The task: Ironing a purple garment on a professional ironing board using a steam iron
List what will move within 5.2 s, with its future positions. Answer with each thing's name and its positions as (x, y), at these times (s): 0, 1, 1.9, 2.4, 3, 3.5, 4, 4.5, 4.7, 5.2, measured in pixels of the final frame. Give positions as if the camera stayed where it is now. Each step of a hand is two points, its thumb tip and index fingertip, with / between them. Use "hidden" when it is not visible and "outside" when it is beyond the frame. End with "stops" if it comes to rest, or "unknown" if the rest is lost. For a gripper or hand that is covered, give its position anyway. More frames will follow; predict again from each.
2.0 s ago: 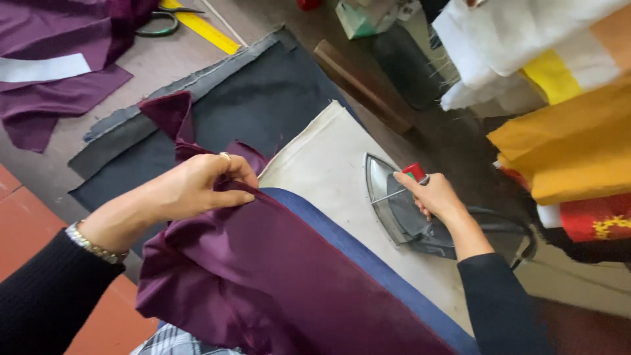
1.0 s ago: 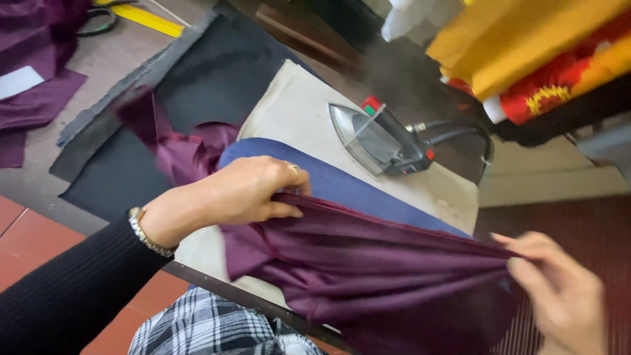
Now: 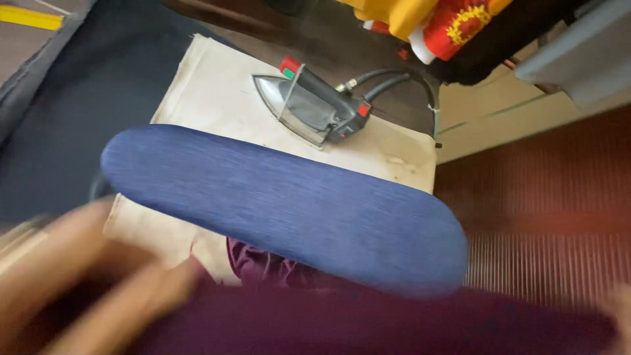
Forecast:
purple garment: (345, 320) (325, 257) (307, 248) (274, 251) (242, 259) (235, 253) (235, 254) (260, 246) (260, 242) (236, 239)
steam iron: (311, 104) (311, 104) (325, 101) (405, 230) (359, 224) (357, 222) (321, 201) (394, 182) (375, 121) (308, 114)
left hand: (208, 226)/(194, 230) (256, 184)/(219, 183) (255, 183)/(219, 184) (254, 182)/(218, 181) (199, 212)/(186, 206) (187, 175)/(187, 179) (191, 180)/(179, 185) (198, 180)/(183, 184) (200, 181)/(185, 183) (192, 191)/(189, 192)

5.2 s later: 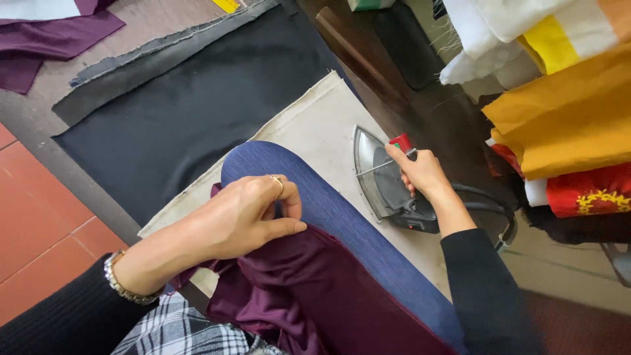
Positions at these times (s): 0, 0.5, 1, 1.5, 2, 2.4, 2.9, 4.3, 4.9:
purple garment: (315, 296) outside outside outside outside outside (336, 333) outside outside
blue sleeve ironing board: (350, 232) (350, 232) (350, 232) (350, 232) (350, 232) (350, 232) (350, 232) (327, 239) (255, 159)
left hand: (298, 227)/(291, 223) (333, 298)/(316, 286) outside outside outside outside (345, 242)/(332, 234) outside (391, 354)/(374, 346)
right hand: (387, 148)/(401, 175) (366, 308)/(371, 307) outside outside outside outside (405, 311)/(403, 321) outside (429, 310)/(414, 294)

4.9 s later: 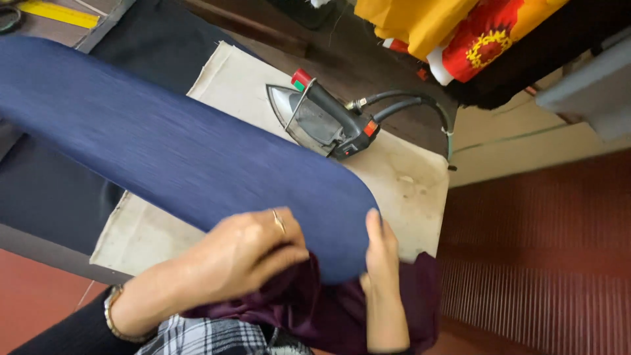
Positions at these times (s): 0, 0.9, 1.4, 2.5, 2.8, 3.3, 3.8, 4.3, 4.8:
purple garment: (306, 306) (291, 291) (316, 286) (342, 278) (352, 278) (349, 270) (350, 266) (348, 276) (352, 278)
steam iron: (320, 116) (320, 116) (320, 116) (320, 116) (320, 116) (320, 116) (319, 115) (447, 183) (419, 213)
left hand: (306, 251)/(296, 252) (290, 237)/(283, 240) (283, 245)/(280, 245) (338, 240)/(334, 228) (337, 255)/(346, 218) (329, 251)/(332, 219) (335, 249)/(346, 213) (316, 227)/(324, 216) (314, 221)/(317, 223)
right hand: (374, 212)/(364, 208) (309, 251)/(308, 243) (348, 243)/(347, 248) (368, 219)/(375, 243) (381, 222)/(374, 232) (376, 140)/(375, 124) (302, 89)/(316, 103) (456, 168)/(473, 190) (426, 237)/(444, 223)

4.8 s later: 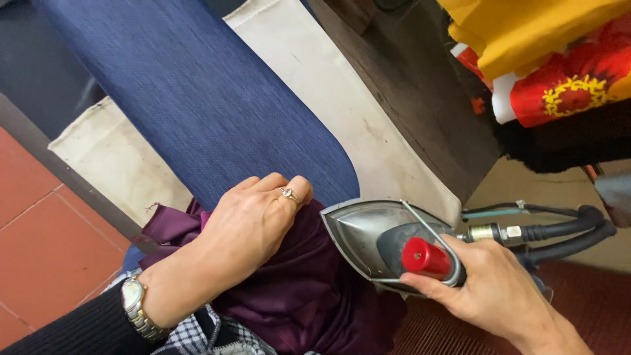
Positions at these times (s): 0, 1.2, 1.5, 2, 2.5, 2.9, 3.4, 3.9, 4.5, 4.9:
purple garment: (301, 286) (275, 270) (270, 270) (265, 288) (253, 309) (254, 320) (279, 277) (286, 275) (295, 268) (286, 270)
steam iron: (409, 248) (439, 257) (403, 198) (384, 182) (384, 182) (384, 182) (384, 182) (384, 182) (384, 176) (438, 224)
left hand: (289, 204)/(291, 209) (271, 187)/(255, 177) (274, 186)/(256, 180) (273, 215)/(270, 201) (250, 240)/(251, 235) (217, 271)/(236, 262) (296, 187)/(287, 185) (297, 190)/(292, 195) (292, 187)/(278, 179) (291, 187)/(281, 166)
right hand: (405, 278)/(432, 271) (444, 242)/(466, 264) (399, 168)/(416, 200) (358, 190)/(363, 169) (326, 262)/(321, 268) (323, 313)/(324, 312) (340, 238)/(342, 252) (406, 170)/(424, 160) (388, 140)/(393, 166) (451, 219)/(474, 243)

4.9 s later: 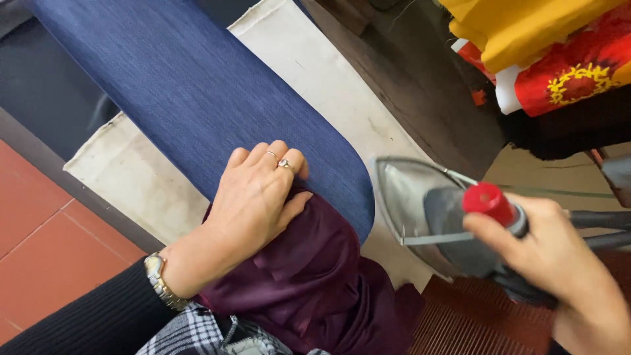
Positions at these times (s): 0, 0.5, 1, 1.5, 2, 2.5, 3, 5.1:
purple garment: (311, 281) (305, 286) (303, 278) (317, 280) (293, 259) (166, 166) (127, 189) (188, 153)
steam iron: (458, 227) (386, 211) (379, 196) (406, 171) (385, 148) stops
left hand: (308, 198)/(298, 179) (290, 200)/(289, 184) (267, 219)/(261, 221) (301, 233)/(280, 200) (262, 179)/(245, 176) unknown
right hand: (468, 220)/(492, 242) (394, 234)/(428, 228) (393, 202)/(418, 206) (394, 133)/(415, 156) (411, 197)/(405, 185) (323, 299)/(334, 295) (162, 246)/(168, 244) (393, 288)/(429, 290)

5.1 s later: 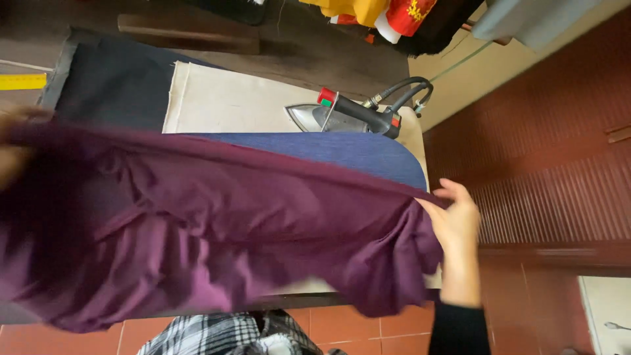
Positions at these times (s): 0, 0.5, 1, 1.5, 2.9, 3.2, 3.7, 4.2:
purple garment: (227, 222) (230, 238) (248, 263) (266, 286) (282, 304) (270, 308) (286, 304) (269, 302)
blue sleeve ironing board: (286, 150) (283, 184) (263, 192) (244, 200) stops
right hand: (418, 199)/(437, 184) (418, 226)/(416, 221) unknown

